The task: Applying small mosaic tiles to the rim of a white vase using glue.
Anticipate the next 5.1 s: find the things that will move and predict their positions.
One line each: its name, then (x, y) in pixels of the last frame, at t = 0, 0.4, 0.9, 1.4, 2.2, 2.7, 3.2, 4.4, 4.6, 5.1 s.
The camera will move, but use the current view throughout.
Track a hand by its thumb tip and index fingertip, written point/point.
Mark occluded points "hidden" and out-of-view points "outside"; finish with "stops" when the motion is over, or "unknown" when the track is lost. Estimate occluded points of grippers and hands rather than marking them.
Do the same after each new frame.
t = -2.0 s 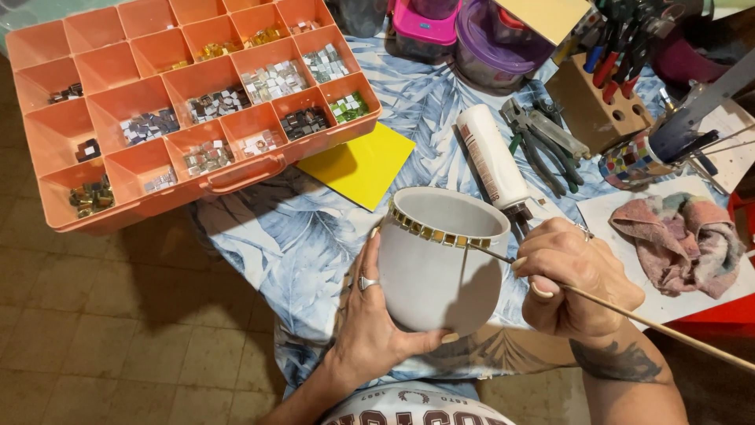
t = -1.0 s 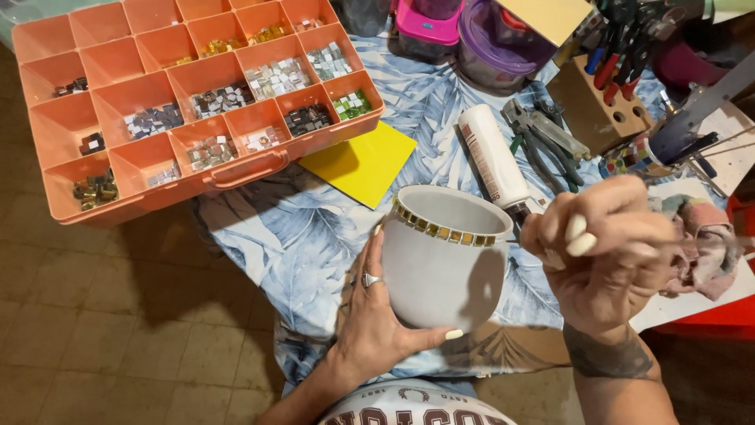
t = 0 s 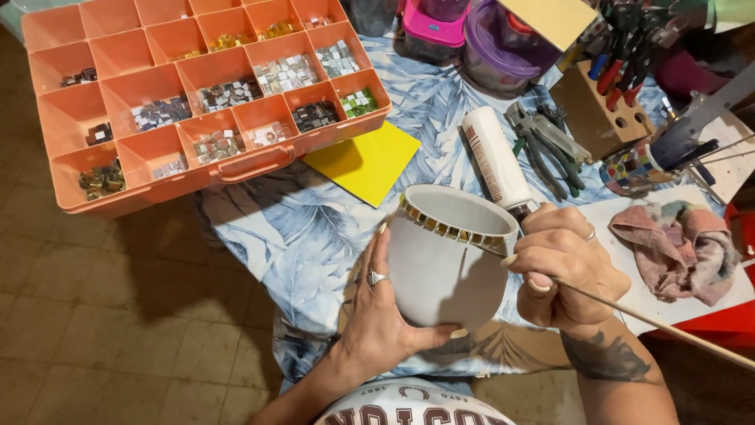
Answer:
long thin wooden stick: (604, 302) (599, 301) (593, 305) (588, 304) (597, 251) (692, 227) (605, 268) (612, 316) (609, 314) (610, 305)
left hand: (459, 334)/(381, 229) (458, 334)/(380, 229) (457, 334)/(380, 227) (456, 335)/(379, 227) (454, 334)/(380, 229) (447, 332)/(382, 224) stops
right hand: (537, 276)/(515, 264) (528, 274)/(504, 262) (524, 274)/(503, 259) (516, 272)/(498, 257) (593, 276)/(555, 243) (661, 229)/(629, 238) (602, 276)/(555, 254) (544, 276)/(519, 263) (543, 275)/(516, 261) (542, 267)/(514, 257)

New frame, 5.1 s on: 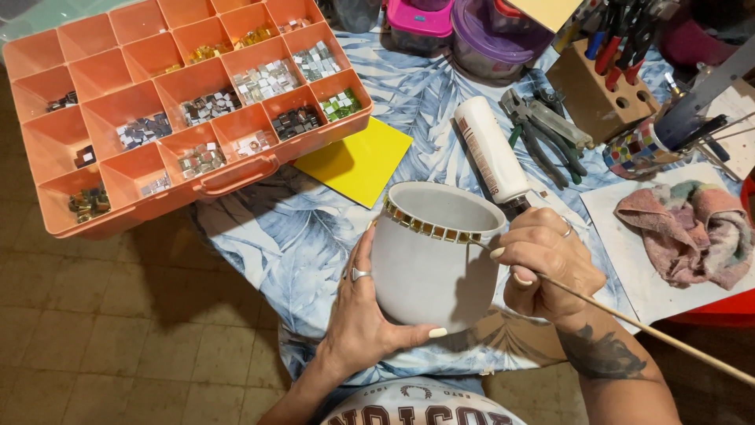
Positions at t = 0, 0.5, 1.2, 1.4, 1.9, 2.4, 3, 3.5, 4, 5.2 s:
long thin wooden stick: (599, 305) (651, 281) (578, 196) stops
small gold mosaic tile: hidden hidden hidden hidden hidden (518, 254) (522, 255) (547, 234) (480, 233) (477, 238)
left hand: (437, 332)/(368, 226) (439, 332)/(368, 225) (432, 326)/(374, 217) (424, 327)/(369, 218) (432, 328)/(385, 217) (436, 315)/(395, 213) (435, 314)/(392, 213) (435, 318)/(387, 211) (435, 320)/(381, 213) (434, 324)/(381, 215)
right hand: (524, 268)/(499, 258) (585, 270)/(552, 244) (541, 254)/(546, 239) (477, 318)/(484, 238) (485, 323)/(490, 255) (534, 271)/(527, 239) (533, 257)/(535, 259) (556, 239)/(566, 230) (492, 246)/(493, 236) (481, 246)/(482, 231)

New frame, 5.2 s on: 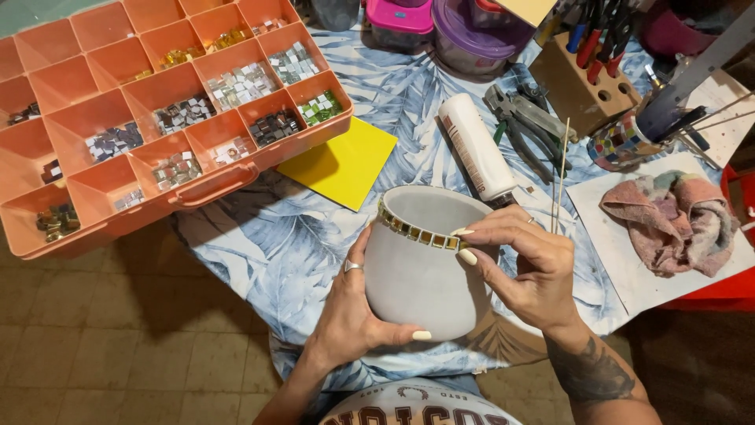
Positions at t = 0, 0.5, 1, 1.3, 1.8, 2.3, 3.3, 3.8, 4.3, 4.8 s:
right hand: (467, 252)/(467, 237) (466, 251)/(467, 241) (463, 254)/(465, 240) (467, 253)/(465, 241) (469, 252)/(466, 242) (462, 253)/(462, 237) (497, 257)/(478, 251) (496, 259)/(476, 254) (474, 260)/(482, 226) (473, 255)/(466, 238)

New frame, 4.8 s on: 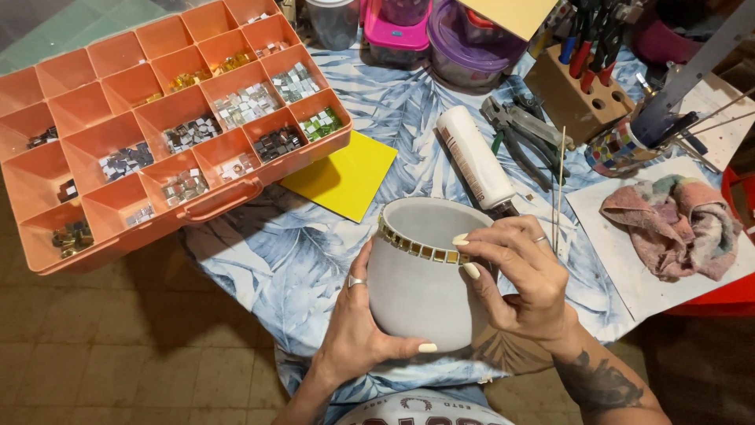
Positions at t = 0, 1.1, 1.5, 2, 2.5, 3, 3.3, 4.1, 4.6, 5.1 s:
right hand: (471, 263)/(464, 246) (498, 280)/(492, 256) (483, 279)/(473, 266) (478, 277)/(473, 266) (476, 273)/(473, 265) (474, 271)/(472, 265) (478, 273)/(471, 265) (472, 268)/(466, 249) (474, 267)/(465, 248) (481, 281)/(475, 273)

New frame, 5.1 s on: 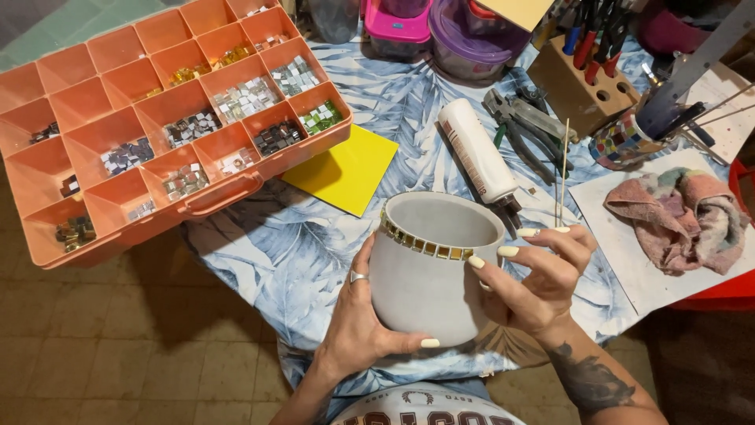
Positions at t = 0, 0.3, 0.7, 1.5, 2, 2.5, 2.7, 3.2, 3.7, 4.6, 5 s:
white glue bottle: (478, 155) (478, 155) (478, 155) (478, 155) (478, 155) (478, 155) (476, 153) (620, 120) (621, 234) (602, 289) (575, 293)
small gold mosaic tile: (467, 254) (467, 253) (465, 251) (465, 251) (465, 252) (455, 259) (453, 256) (446, 242) stops
left hand: (430, 340)/(369, 231) (430, 339)/(368, 230) (429, 339)/(367, 230) (429, 339)/(369, 229) (427, 340)/(367, 231) (419, 344)/(369, 232) (415, 342)/(367, 230) (409, 330)/(366, 226) stops
right hand: (480, 274)/(475, 266) (479, 272)/(473, 263) (474, 270)/(471, 258) (472, 269)/(470, 260) (538, 276)/(558, 237) (509, 189)/(528, 167) (467, 190)/(507, 174) (596, 189)/(561, 162) (638, 267)/(664, 180) (550, 320)/(598, 238) (552, 310)/(619, 233)

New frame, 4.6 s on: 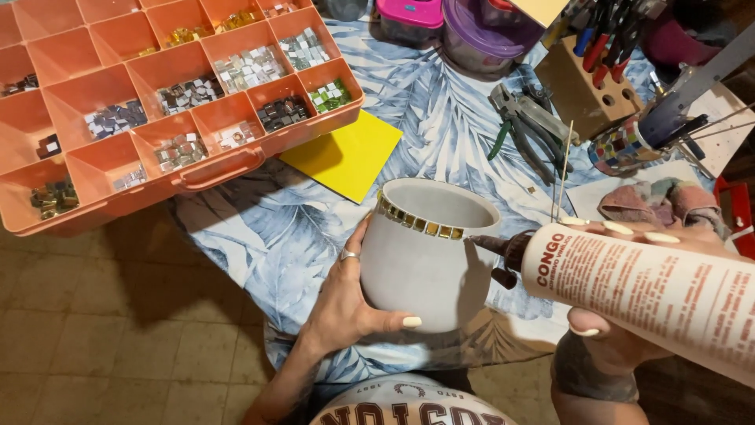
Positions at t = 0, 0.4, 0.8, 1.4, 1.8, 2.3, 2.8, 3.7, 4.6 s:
white glue bottle: (643, 289) (632, 292) (633, 293) (633, 296) (646, 300) (659, 290) (674, 284) (681, 202) (546, 199)
right hand: (558, 317)/(613, 238) (567, 307)/(641, 234) (560, 310)/(616, 233) (555, 306)/(621, 248) (566, 315)/(715, 256) (568, 294)/(725, 239) (576, 281)/(688, 241) (665, 215)/(712, 181) (520, 256)/(509, 245)

